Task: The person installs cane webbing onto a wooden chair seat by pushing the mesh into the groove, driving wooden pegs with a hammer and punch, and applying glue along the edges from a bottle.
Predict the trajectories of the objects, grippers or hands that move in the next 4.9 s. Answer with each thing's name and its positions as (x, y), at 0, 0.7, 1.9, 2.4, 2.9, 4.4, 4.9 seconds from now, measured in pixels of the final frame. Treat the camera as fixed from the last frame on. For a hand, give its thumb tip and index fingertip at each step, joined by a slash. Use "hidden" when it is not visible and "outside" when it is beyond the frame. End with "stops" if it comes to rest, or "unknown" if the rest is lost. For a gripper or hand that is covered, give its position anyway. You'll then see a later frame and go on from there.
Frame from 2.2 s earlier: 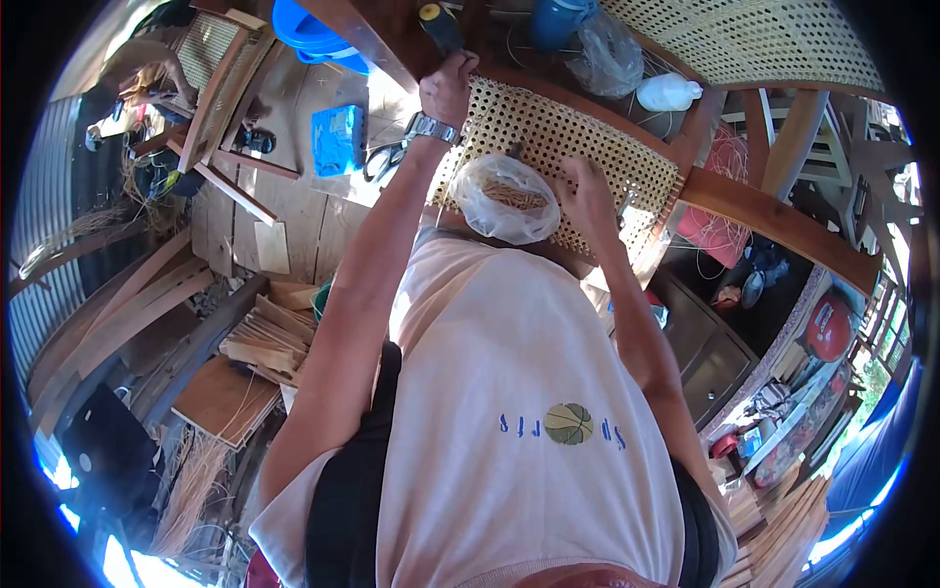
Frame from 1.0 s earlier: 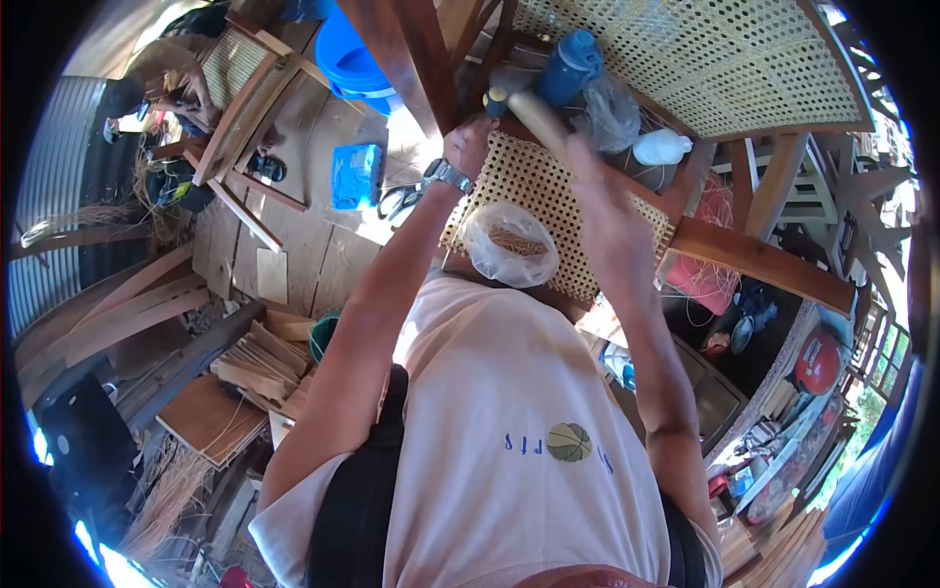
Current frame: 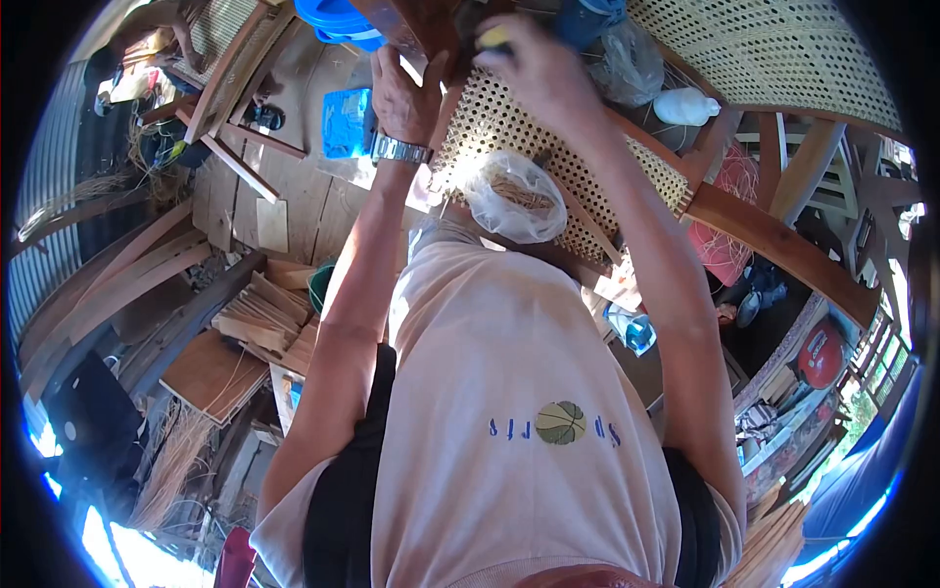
wooden-handled hammer: (576, 209) (576, 209) (576, 209) (575, 166) (539, 30) (580, 193) (580, 193)
black and yellow handled punch: (492, 40) (582, 15) (470, 39) (468, 35) (478, 41) (479, 29) (488, 39)
left hand: (446, 60)/(400, 47) (445, 73)/(405, 68) (484, 58)/(481, 59) (480, 57)/(484, 52) (487, 57)/(485, 56) (444, 69)/(409, 61) (444, 69)/(407, 57)
right hand: (484, 57)/(492, 26) (562, 11)/outside (473, 58)/(493, 23) (582, 185)/(588, 175) (576, 100)/(577, 46) (469, 47)/(475, 10) (466, 46)/(500, 17)

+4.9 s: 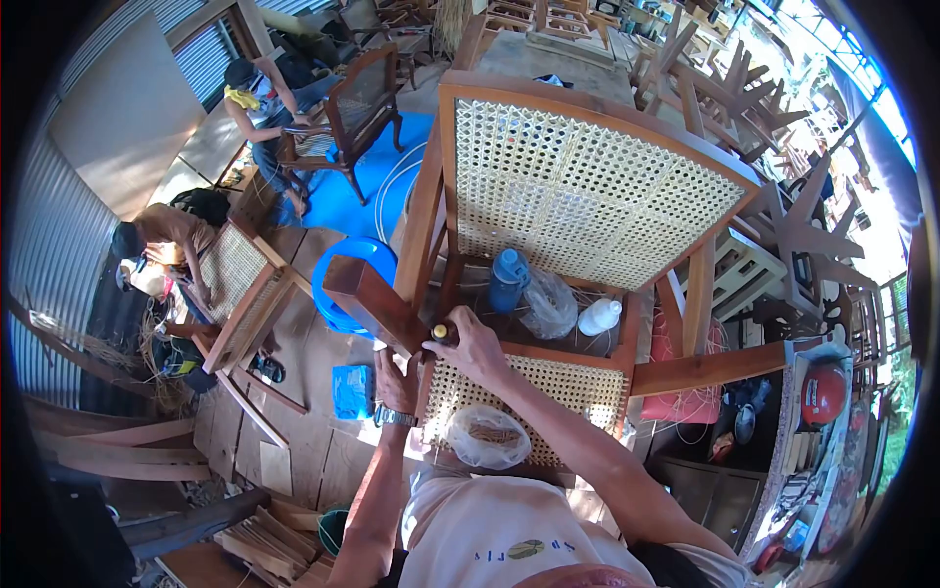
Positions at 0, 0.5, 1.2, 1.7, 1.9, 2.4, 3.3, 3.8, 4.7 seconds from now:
wooden-handled hammer: (518, 420) (518, 420) (518, 420) (518, 420) (521, 418) (527, 415) (436, 348) (522, 401) hidden
black and yellow handled punch: (442, 334) (459, 303) (442, 319) (446, 314) (425, 330) (428, 335) (431, 327) (427, 330) (425, 337)
left hand: (418, 354)/(393, 347) (407, 370)/(401, 367) (434, 349)/(428, 335) (437, 345)/(430, 332) (438, 349)/(434, 346) (437, 339)/(438, 334) (437, 339)/(436, 341) (430, 365)/(418, 360) (416, 356)/(393, 345)
right hand: (429, 344)/(446, 320) (449, 312)/(463, 283) (433, 332)/(442, 306) (437, 329)/(446, 302) (428, 346)/(432, 318) (536, 426)/(540, 416) (477, 373)/(475, 349) (527, 406)/(528, 387) (422, 346)/(423, 319)

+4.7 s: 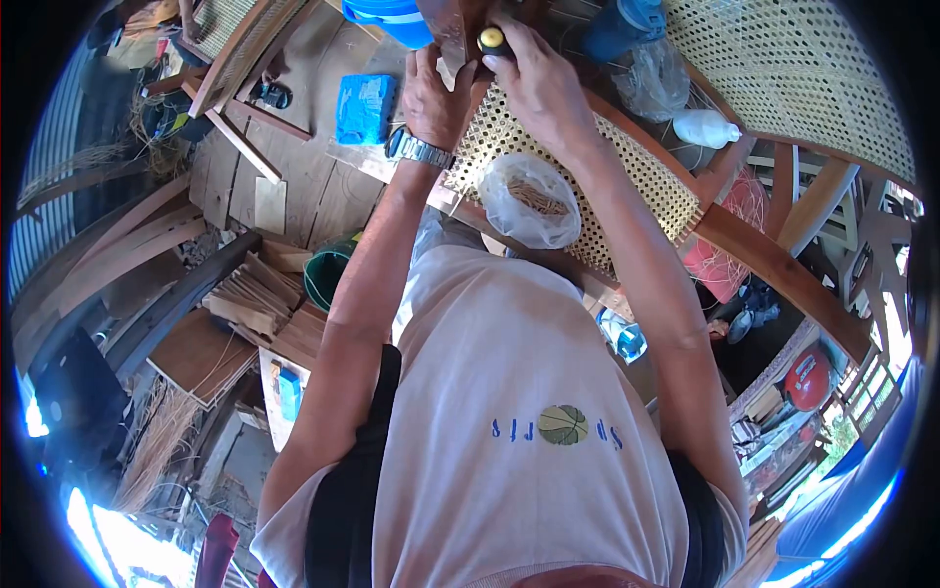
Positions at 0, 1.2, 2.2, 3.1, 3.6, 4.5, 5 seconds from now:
black and yellow handled punch: (495, 43) (519, 29) (515, 35) (634, 245) (624, 250) stops
white glue bottle: (705, 128) (705, 128) (705, 128) (705, 128) (705, 128) (709, 127) (659, 171)
left hand: (473, 66)/(440, 45) (475, 68)/(440, 48) (475, 66)/(437, 49) (492, 132)/(486, 126) (510, 133)/(505, 124) (551, 126)/(541, 106) (686, 199)/(661, 144)
right hand: (496, 48)/(510, 10) (497, 43)/(529, 19) outside (650, 257)/(643, 256) (651, 224)/(670, 220) (689, 120)/(723, 134) (653, 205)/(654, 154)

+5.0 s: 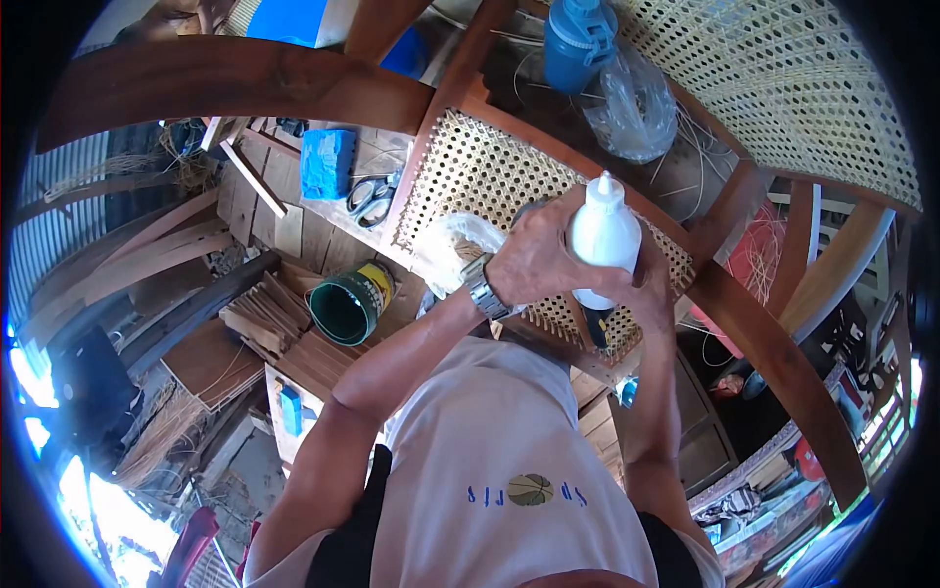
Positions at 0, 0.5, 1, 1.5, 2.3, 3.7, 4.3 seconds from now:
white glue bottle: (604, 238) (620, 207) (598, 133) (553, 129) (527, 140) (549, 147) (500, 136)
left hand: (624, 282)/(605, 203) (612, 252)/(588, 163) (512, 191)/(504, 171) (519, 238)/(536, 192) (516, 246)/(526, 205) (501, 257)/(510, 204) (505, 248)/(518, 207)
right hand: (590, 283)/(610, 211) (665, 229)/(630, 195) (613, 141)/(646, 125) (548, 134)/(590, 114) (526, 140)/(566, 120) (559, 142)/(603, 132) (496, 140)/(561, 112)

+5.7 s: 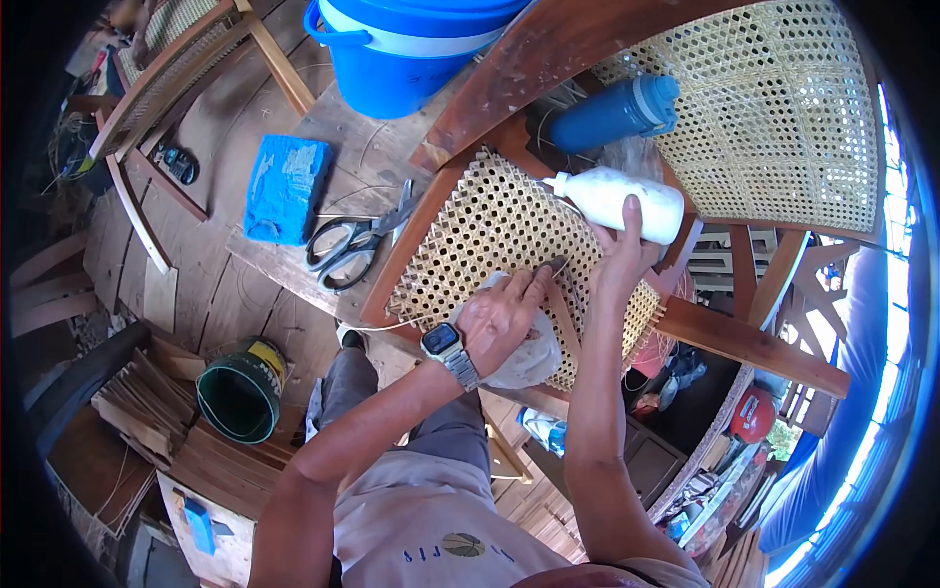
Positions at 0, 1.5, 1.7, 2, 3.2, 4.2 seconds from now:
white glue bottle: (623, 204) (597, 183) (591, 177) (594, 172) (603, 183) (571, 151)
left hand: (530, 305)/(548, 267) (515, 295)/(529, 260) (511, 293)/(524, 258) (513, 289)/(524, 254) (478, 285)/(487, 251) (473, 282)/(480, 249)
right hand: (629, 199)/(644, 194) (601, 185)/(617, 173) (579, 176)/(607, 161) (590, 172)/(627, 162) (613, 177)/(625, 174) (556, 151)/(603, 139)

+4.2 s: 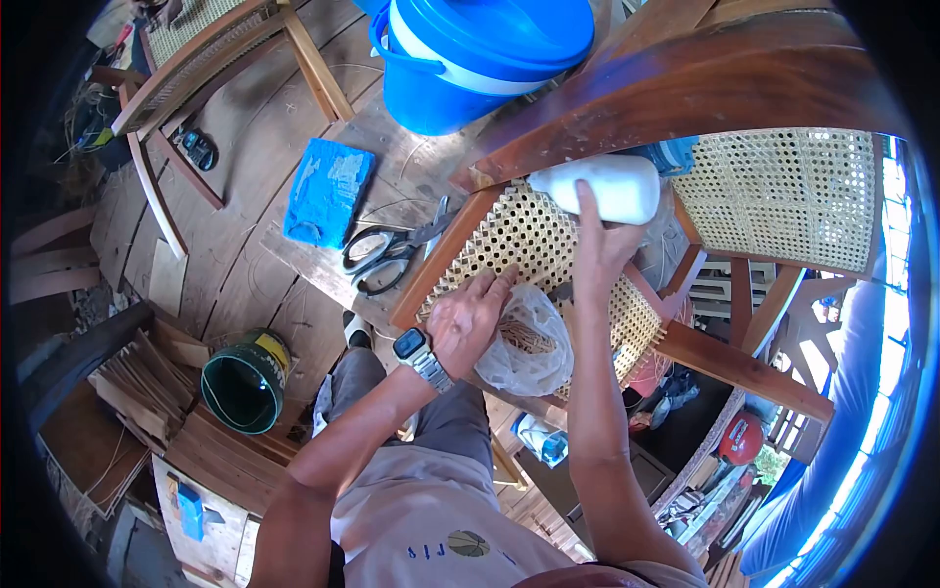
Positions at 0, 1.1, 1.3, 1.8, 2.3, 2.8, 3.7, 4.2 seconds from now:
white glue bottle: (601, 188) (601, 188) (597, 186) (624, 215) (630, 357) (684, 328) (668, 254) (684, 262)
thin cane strip: (407, 336) (407, 336) (407, 336) hidden hidden hidden hidden (489, 190)
left hand: (504, 298)/(513, 269) (492, 302)/(499, 277) (492, 300)/(500, 275) (459, 322)/(467, 282) unknown
right hand: (588, 188)/(629, 179) (596, 186)/(616, 172) (576, 180)/(621, 165) (646, 219)/(631, 208) (662, 361)/(638, 340) (704, 325)/(683, 306) (661, 253)/(642, 236) (597, 332)/(606, 318)

